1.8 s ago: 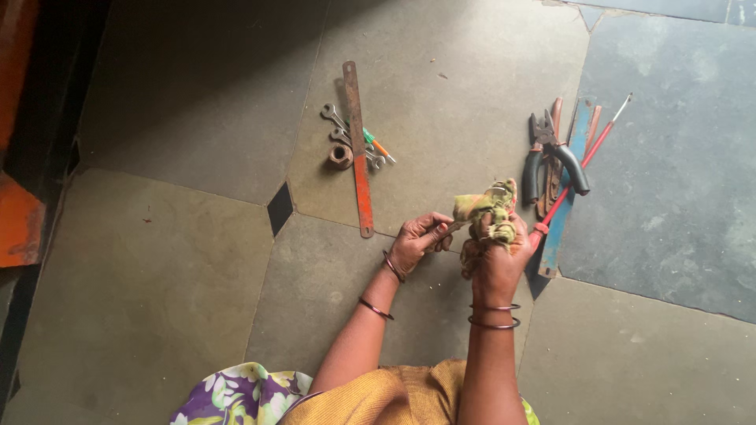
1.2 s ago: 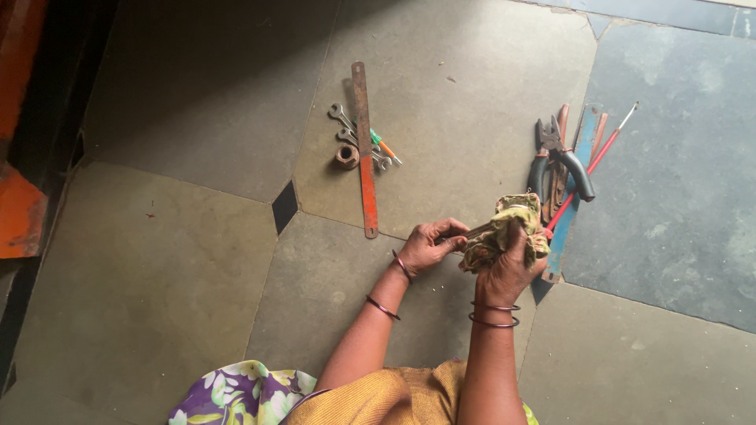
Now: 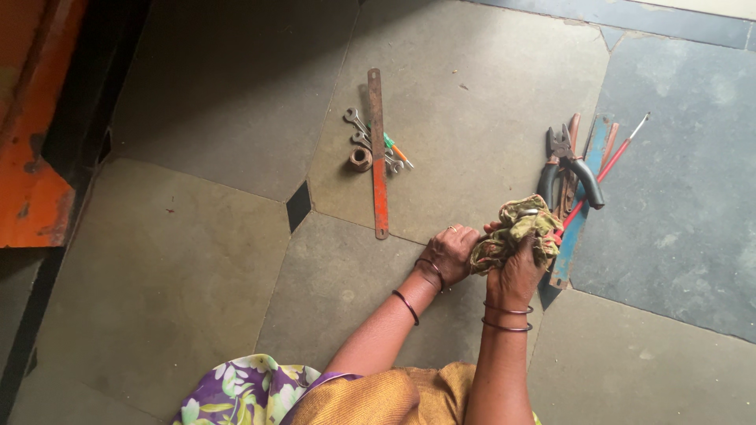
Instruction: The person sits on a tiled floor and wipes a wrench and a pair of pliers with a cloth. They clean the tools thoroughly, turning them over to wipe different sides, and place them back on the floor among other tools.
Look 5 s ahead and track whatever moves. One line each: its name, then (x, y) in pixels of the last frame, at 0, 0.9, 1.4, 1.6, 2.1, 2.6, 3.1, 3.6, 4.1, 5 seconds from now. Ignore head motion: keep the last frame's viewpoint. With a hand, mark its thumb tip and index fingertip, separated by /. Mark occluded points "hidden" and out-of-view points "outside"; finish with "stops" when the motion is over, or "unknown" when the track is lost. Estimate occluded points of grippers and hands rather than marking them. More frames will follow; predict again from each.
large open-ended steel wrench: (499, 228) (473, 238) (482, 237) (482, 236) (481, 239) (485, 236) (499, 225) (504, 228) (503, 228) (500, 219)
green patterned cloth rag: (515, 231) (490, 233) (505, 230) (503, 229) (502, 230) (508, 230) (521, 230) (534, 233) (533, 231) (574, 241)
left hand: (479, 247)/(472, 242) (285, 345)/(293, 322) (158, 336)/(158, 308) (105, 323)/(102, 297) (71, 265)/(69, 245) (302, 225)/(317, 195) (482, 234)/(473, 235) stops
right hand: (533, 226)/(529, 212) (501, 215)/(490, 209) (519, 203)/(504, 195) (517, 203)/(502, 196) (515, 205)/(499, 198) (518, 209)/(512, 193) (535, 215)/(525, 201) (535, 223)/(550, 204) (555, 219)/(548, 204) (607, 223)/(610, 212)

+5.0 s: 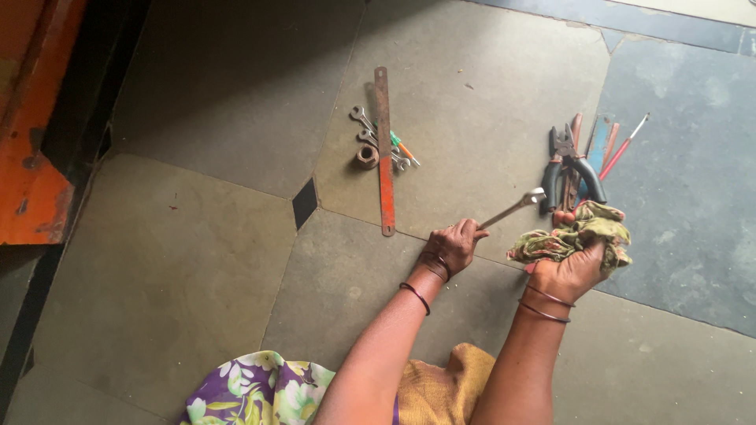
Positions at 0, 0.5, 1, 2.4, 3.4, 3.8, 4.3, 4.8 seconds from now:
large open-ended steel wrench: (501, 216) (500, 223) (501, 224) (488, 209) (499, 233) (499, 221) (485, 190) (492, 197)
green patterned cloth rag: (575, 237) (526, 210) (533, 211) (496, 208) (535, 242) (536, 217) (479, 202) (486, 209)
left hand: (486, 232)/(472, 230) (482, 233)/(479, 225) (487, 235)/(479, 229) (483, 238)/(475, 214) (475, 235)/(480, 227) (476, 227)/(474, 223) (470, 221)/(460, 211) (481, 237)/(468, 214)
right hand: (608, 220)/(611, 209) (527, 206)/(551, 183) (541, 199)/(543, 190) (491, 220)/(492, 195) (509, 232)/(493, 230) (529, 212)/(535, 208) (504, 193)/(485, 183) (477, 207)/(486, 196)

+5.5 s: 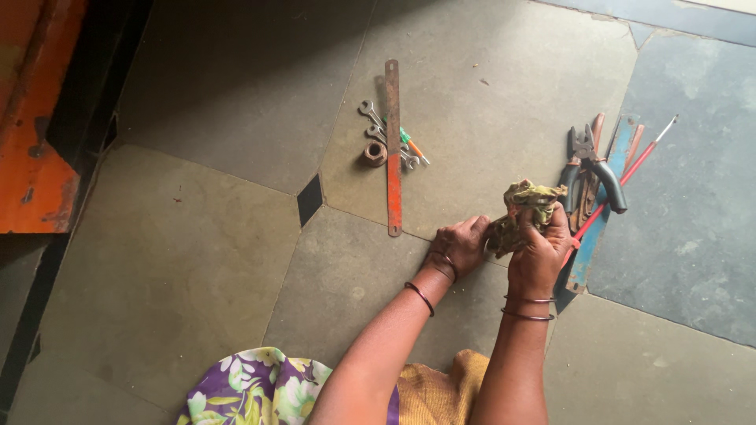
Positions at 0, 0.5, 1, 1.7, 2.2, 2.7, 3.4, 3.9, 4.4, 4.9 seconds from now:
large open-ended steel wrench: (507, 220) (503, 204) (507, 207) (514, 221) (520, 216) (501, 197) (517, 222) (516, 225) (518, 229) (516, 221)
green patterned cloth rag: (523, 213) (496, 217) (498, 220) (535, 221) (535, 222) (499, 225) (532, 229) (543, 229) (563, 237) (544, 227)
right hand: (524, 208)/(536, 191) (494, 219)/(494, 206) (491, 219)/(498, 203) (543, 208)/(552, 206) (536, 205)/(549, 211) (497, 226)/(497, 205) (536, 215)/(558, 194) (556, 213)/(566, 203) (588, 220)/(605, 216) (564, 213)/(568, 196)

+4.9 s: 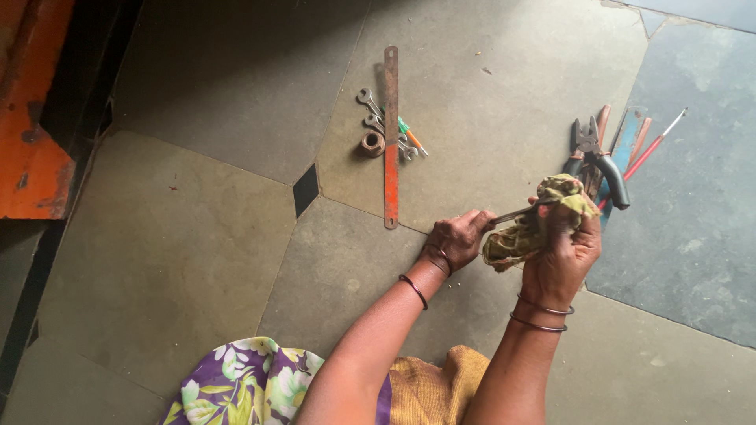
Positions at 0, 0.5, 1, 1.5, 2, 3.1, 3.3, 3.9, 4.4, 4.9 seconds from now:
large open-ended steel wrench: (515, 215) (514, 218) (518, 221) (521, 211) (497, 206) (519, 236) (515, 234) (512, 199) (506, 191) (505, 194)
green patterned cloth rag: (542, 221) (545, 224) (543, 228) (567, 232) (498, 219) (548, 244) (547, 240) (599, 219) (499, 214) (491, 218)
left hand: (484, 223)/(491, 218) (485, 224)/(491, 221) (481, 226)/(494, 219) (486, 224)/(492, 219) (487, 238)/(484, 216) (498, 235)/(500, 226) (494, 232)/(494, 227) (483, 218)/(483, 212) (476, 219)/(481, 206) (476, 218)/(478, 205)
right hand: (563, 206)/(568, 189) (542, 214)/(557, 200) (560, 218)/(576, 214) (624, 226)/(614, 207) (496, 211)/(498, 200) (541, 251)/(525, 235) (535, 240)/(516, 232) (613, 223)/(619, 201) (516, 201)/(523, 189) (488, 213)/(485, 211)

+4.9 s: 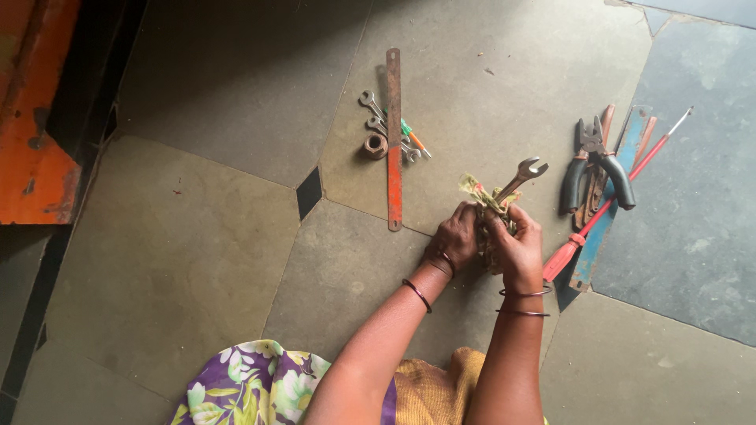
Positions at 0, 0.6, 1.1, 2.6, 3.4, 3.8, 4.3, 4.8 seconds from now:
large open-ended steel wrench: (506, 194) (515, 217) (520, 222) (517, 232) (507, 220) (516, 222) (519, 216) (518, 194)
green patterned cloth rag: (491, 218) (536, 218) (547, 229) (570, 223) (520, 220) (553, 229) (557, 227) (501, 220)
left hand: (477, 218)/(479, 205) (490, 223)/(490, 222) (488, 226)/(495, 224) (502, 235)/(488, 227) (493, 235)/(485, 231) (497, 234)/(487, 223) (494, 222)/(485, 214) (466, 222)/(471, 213)
right hand: (488, 213)/(486, 211) (535, 219)/(548, 204) (557, 217)/(565, 212) (551, 219)/(568, 216) (509, 213)/(502, 194) (555, 207)/(556, 202) (558, 209)/(561, 199) (495, 228)/(490, 213)

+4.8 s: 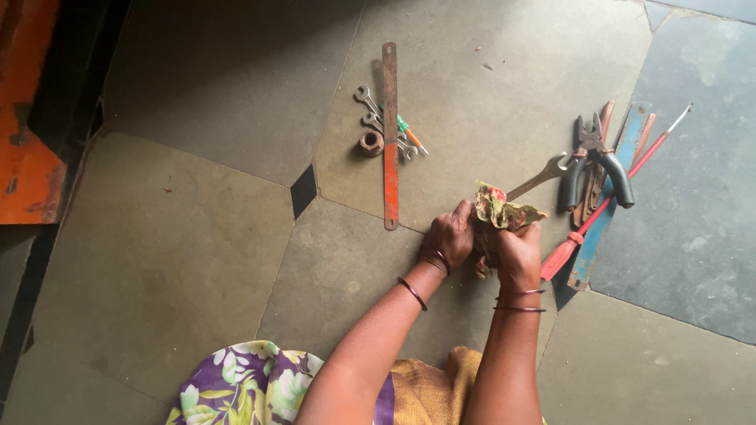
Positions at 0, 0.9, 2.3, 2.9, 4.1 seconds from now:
large open-ended steel wrench: (517, 191) (534, 220) (497, 207) (511, 206) (516, 211)
green patterned cloth rag: (501, 217) (576, 232) (505, 221) (519, 223) (590, 253)
left hand: (465, 219)/(470, 210) (505, 237)/(494, 217) (486, 232)/(484, 215) (482, 227)/(480, 205) (500, 230)/(481, 230)
right hand: (494, 226)/(489, 211) (584, 212)/(594, 205) (496, 208)/(499, 193) (528, 235)/(523, 211) (625, 237)/(632, 226)

